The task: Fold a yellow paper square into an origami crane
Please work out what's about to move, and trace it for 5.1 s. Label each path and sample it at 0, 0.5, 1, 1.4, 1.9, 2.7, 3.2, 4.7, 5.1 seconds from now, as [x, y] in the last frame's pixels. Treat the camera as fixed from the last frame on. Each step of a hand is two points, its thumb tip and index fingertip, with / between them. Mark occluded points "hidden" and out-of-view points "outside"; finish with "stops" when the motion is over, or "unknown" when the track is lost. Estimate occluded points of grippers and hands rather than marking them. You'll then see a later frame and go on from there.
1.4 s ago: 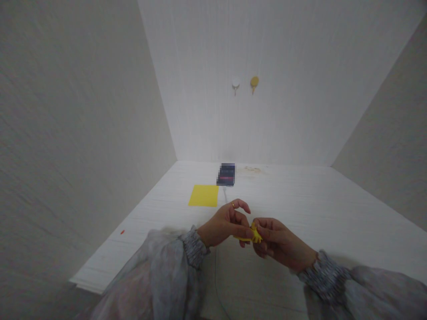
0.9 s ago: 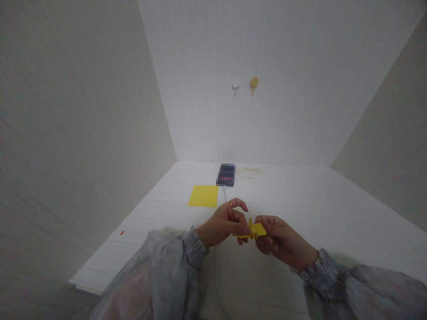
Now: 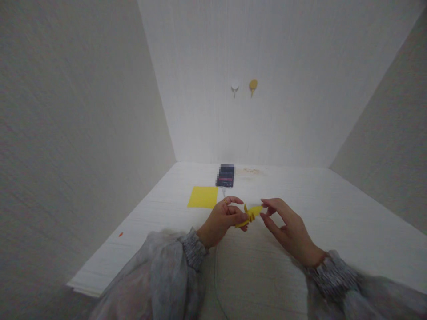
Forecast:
yellow origami crane: [251, 214] [253, 225] [253, 224] [247, 214] [244, 211] [246, 216] [247, 218] [245, 224] [248, 220]
left hand: [248, 216]/[242, 204] [256, 234]/[258, 227] [255, 235]/[257, 230] [253, 222]/[249, 217] [250, 219]/[246, 212] [253, 223]/[249, 219] [250, 218]/[244, 198] [249, 217]/[247, 213] [248, 215]/[245, 214]
right hand: [264, 215]/[261, 203] [264, 217]/[258, 212] [265, 218]/[259, 214] [262, 217]/[259, 216] [256, 214]/[260, 222] [256, 219]/[257, 215] [258, 215]/[258, 219] [255, 221]/[254, 226] [256, 221]/[257, 225]

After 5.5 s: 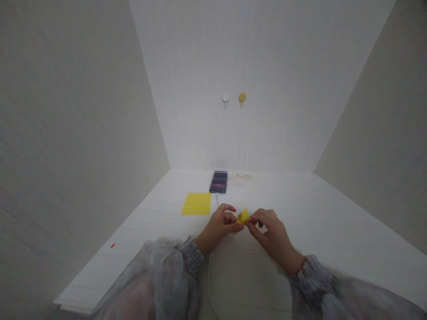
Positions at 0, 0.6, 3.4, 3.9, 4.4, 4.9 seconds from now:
yellow origami crane: [244, 217] [251, 216] hidden hidden [305, 166] [300, 172]
right hand: [249, 222]/[250, 226] [260, 218]/[261, 222] unknown

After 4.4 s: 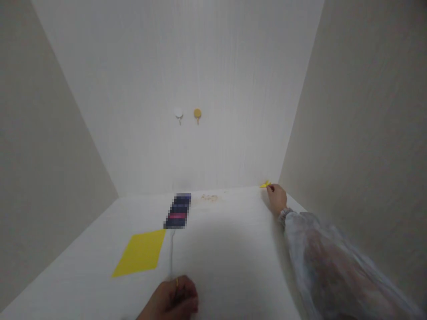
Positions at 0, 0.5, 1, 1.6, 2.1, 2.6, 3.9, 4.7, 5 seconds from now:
yellow paper square: [141, 252] [141, 252] [144, 249] [145, 249] [149, 258] [186, 244] [200, 286] [200, 274] [201, 266]
left hand: [197, 303]/[194, 306] [171, 317]/[173, 312] [137, 292]/[129, 262] [138, 286]/[137, 268] [112, 282]/[124, 271] [123, 282]/[147, 269] [164, 316]/[179, 296] [165, 307]/[172, 275] [168, 302]/[169, 265]
right hand: [267, 187]/[267, 187] [202, 251]/[201, 250] outside outside outside [166, 308]/[169, 278] [189, 307]/[181, 296] [193, 300]/[184, 291] [202, 293]/[190, 270]

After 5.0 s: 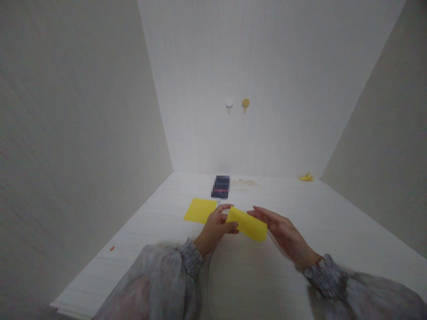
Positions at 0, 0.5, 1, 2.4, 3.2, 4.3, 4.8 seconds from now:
yellow paper square: [248, 225] [255, 234] [254, 235] [258, 249] [255, 241] [253, 250] [250, 242]
left hand: [240, 225]/[233, 209] [246, 232]/[241, 220] [243, 226]/[243, 231] [246, 236]/[246, 239] [242, 227]/[239, 232] [242, 229]/[241, 232] [238, 225]/[237, 229]
right hand: [267, 222]/[255, 210] [253, 221]/[248, 223] [252, 221]/[250, 226] [252, 223]/[248, 229] [249, 224]/[247, 234] [245, 233]/[246, 243] [249, 229]/[249, 239]

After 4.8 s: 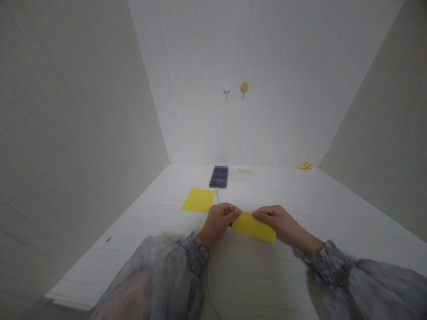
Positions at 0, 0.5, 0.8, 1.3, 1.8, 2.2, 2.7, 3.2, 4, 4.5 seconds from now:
yellow paper square: [254, 227] [253, 230] [254, 231] [251, 232] stops
left hand: [242, 211]/[240, 215] [247, 218]/[244, 217] [248, 220]/[246, 220] [247, 219]/[245, 221] [244, 219]/[241, 220] [244, 221]/[241, 221] [243, 222]/[241, 220] [243, 220]/[242, 219] [245, 222]/[243, 221] [248, 219]/[244, 218]
right hand: [253, 214]/[252, 224] [252, 217]/[251, 226] [251, 219]/[250, 227] [250, 219]/[250, 229] [253, 217]/[256, 229] [255, 219]/[257, 231] [256, 220]/[256, 232] [256, 220]/[257, 230] [252, 220]/[248, 226] [252, 217]/[250, 224]

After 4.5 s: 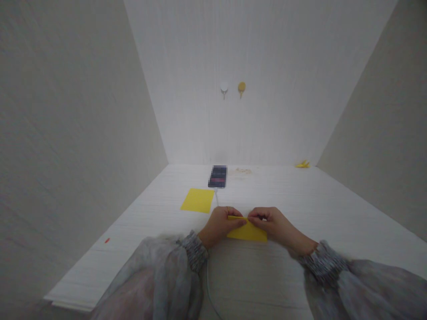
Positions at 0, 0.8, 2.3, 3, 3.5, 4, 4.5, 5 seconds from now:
yellow paper square: [248, 230] [242, 224] [256, 236] [251, 217] [251, 217] [252, 213] [256, 216] [255, 215]
left hand: [246, 221]/[243, 220] [238, 213]/[237, 216] [250, 222]/[250, 222] [244, 207]/[244, 213] [244, 205]/[250, 215] [246, 211]/[247, 210] [249, 214]/[246, 211] [247, 212]/[250, 213]
right hand: [250, 219]/[248, 225] [258, 212]/[259, 219] [257, 219]/[257, 221] [254, 214]/[245, 210] [260, 216]/[247, 206] [266, 212]/[255, 194] [260, 205]/[255, 210] [260, 204]/[253, 209]

